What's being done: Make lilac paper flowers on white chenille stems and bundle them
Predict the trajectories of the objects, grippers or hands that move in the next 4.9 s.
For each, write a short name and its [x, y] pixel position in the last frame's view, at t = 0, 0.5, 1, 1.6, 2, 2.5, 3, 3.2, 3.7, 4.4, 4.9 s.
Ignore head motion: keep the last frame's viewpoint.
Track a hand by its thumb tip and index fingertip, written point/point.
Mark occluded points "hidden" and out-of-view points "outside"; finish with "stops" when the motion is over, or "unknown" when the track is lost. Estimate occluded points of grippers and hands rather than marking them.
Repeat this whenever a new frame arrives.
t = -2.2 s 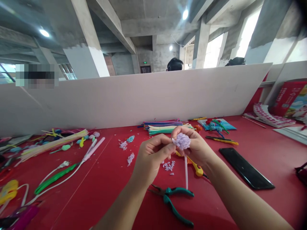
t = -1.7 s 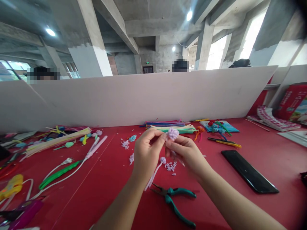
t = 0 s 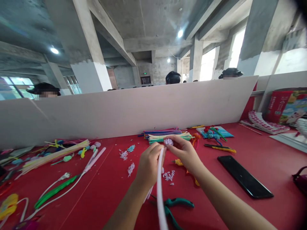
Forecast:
lilac flower on a long pale chenille stem: [168, 143] [167, 141] [167, 140] [169, 135] [166, 137] [163, 137] [164, 138] [166, 139] [184, 159] [163, 136] [167, 142]
left hand: [164, 150]/[167, 156] [161, 146]/[163, 148] [162, 149]/[165, 150] [166, 140]/[167, 143] [163, 140]/[163, 141] [161, 139]/[161, 144] [160, 142]/[162, 144] [161, 144]/[164, 149] [175, 156]/[177, 164] [156, 141]/[160, 142] [165, 145]/[167, 149]
right hand: [167, 145]/[164, 140] [167, 145]/[168, 132] [166, 144]/[167, 145] [169, 139]/[169, 140] [165, 140]/[166, 142] [160, 145]/[165, 149] [169, 143]/[167, 146] [171, 144]/[170, 149] [181, 152]/[179, 155] [162, 144]/[163, 149] [171, 145]/[169, 148]

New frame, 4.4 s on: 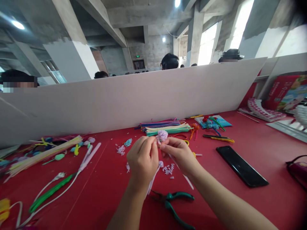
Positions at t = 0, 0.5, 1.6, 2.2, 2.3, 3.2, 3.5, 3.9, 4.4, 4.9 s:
lilac flower on a long pale chenille stem: [162, 136] [167, 141] [162, 136] [169, 137] [170, 137] [167, 135] stops
left hand: [155, 142]/[159, 143] [164, 144]/[167, 148] [159, 139]/[160, 141] [165, 144]/[166, 143] [166, 143]/[167, 144] [162, 140]/[164, 142] [165, 139]/[166, 142] [168, 140]/[168, 145] [162, 144]/[166, 143] [164, 145]/[166, 141]
right hand: [161, 145]/[163, 150] [171, 144]/[169, 147] [169, 141]/[168, 133] [167, 141]/[166, 134] [168, 140]/[167, 135] [165, 139]/[166, 141] [167, 138]/[168, 142] [167, 140]/[167, 146] [166, 138]/[168, 141] [168, 138]/[170, 141]

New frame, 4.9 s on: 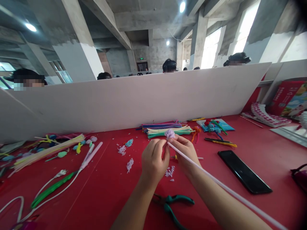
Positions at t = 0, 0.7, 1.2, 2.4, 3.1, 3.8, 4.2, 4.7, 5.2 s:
lilac flower on a long pale chenille stem: [170, 135] [166, 137] [168, 137] [165, 138] [168, 166] outside outside outside hidden
left hand: [165, 146]/[168, 143] [163, 140]/[164, 143] [165, 140]/[164, 148] [161, 141]/[163, 148] [164, 171]/[165, 175] outside unknown
right hand: [169, 140]/[172, 143] [167, 142]/[169, 146] [168, 142]/[168, 142] [164, 144]/[166, 137] [166, 177]/[166, 161] outside/[181, 227] [182, 225]/[175, 217] outside/[175, 229] unknown

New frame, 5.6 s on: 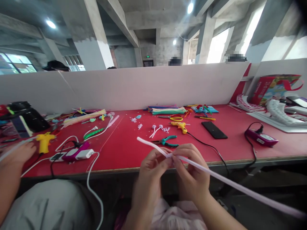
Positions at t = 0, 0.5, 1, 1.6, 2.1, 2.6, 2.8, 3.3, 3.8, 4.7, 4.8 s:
lilac flower on a long pale chenille stem: [170, 157] [166, 159] [167, 157] [174, 175] [168, 170] [172, 169] [169, 164] [175, 171] [172, 159] [172, 157] [175, 158]
left hand: [171, 158]/[170, 155] [165, 159]/[165, 159] [163, 161]/[164, 158] [172, 167]/[173, 167] [167, 160]/[165, 160] [167, 159]/[166, 162] [166, 157]/[165, 164] [166, 163]/[168, 169] [166, 159]/[165, 159] [166, 161]/[167, 164] [168, 165]/[170, 165]
right hand: [177, 159]/[174, 157] [170, 158]/[171, 161] [172, 159]/[172, 164] [173, 161]/[177, 165] [171, 161]/[173, 165] [170, 161]/[173, 165] [172, 162]/[170, 164] [172, 161]/[174, 166] [170, 162]/[170, 156] [170, 161]/[170, 154] [170, 162]/[171, 153]

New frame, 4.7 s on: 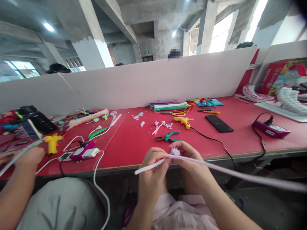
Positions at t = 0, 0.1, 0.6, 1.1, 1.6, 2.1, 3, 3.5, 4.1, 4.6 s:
lilac flower on a long pale chenille stem: [175, 153] [177, 154] [181, 155] [180, 157] [174, 157] [177, 159] [176, 158] [173, 151] stops
left hand: [168, 158]/[169, 160] [170, 161]/[173, 161] [168, 170]/[174, 165] [169, 165]/[175, 163] [168, 163]/[172, 170] [169, 161]/[172, 167] [169, 162]/[173, 170] [166, 161]/[169, 162] [167, 163]/[169, 163] [167, 157]/[170, 165]
right hand: [172, 157]/[172, 150] [173, 158]/[174, 149] [177, 159]/[181, 149] [175, 161]/[180, 152] [176, 165]/[175, 153] [175, 165]/[177, 150] [175, 166]/[176, 150] [171, 157]/[175, 141] stops

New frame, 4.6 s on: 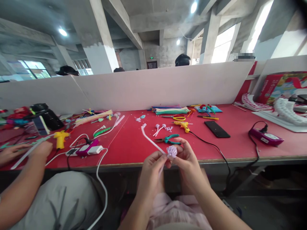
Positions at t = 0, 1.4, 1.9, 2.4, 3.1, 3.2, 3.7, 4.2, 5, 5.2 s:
lilac flower on a long pale chenille stem: [172, 151] [175, 151] [175, 151] [175, 153] [169, 147] [170, 148] [175, 149] [169, 142] [173, 147] [163, 154]
left hand: [166, 155]/[168, 162] [168, 157]/[169, 163] [167, 162]/[171, 162] [169, 155]/[170, 166] [166, 159]/[170, 158] [167, 160]/[171, 160] [169, 154]/[173, 163] [164, 148]/[165, 153] [166, 154]/[167, 154] [157, 158]/[156, 157]
right hand: [171, 156]/[176, 142] [172, 158]/[174, 142] [173, 155]/[179, 142] [174, 157]/[180, 142] [172, 150]/[177, 141] [172, 151]/[178, 141] [175, 154]/[182, 142] [174, 146]/[175, 134] [172, 154]/[176, 139] [165, 161]/[168, 142]

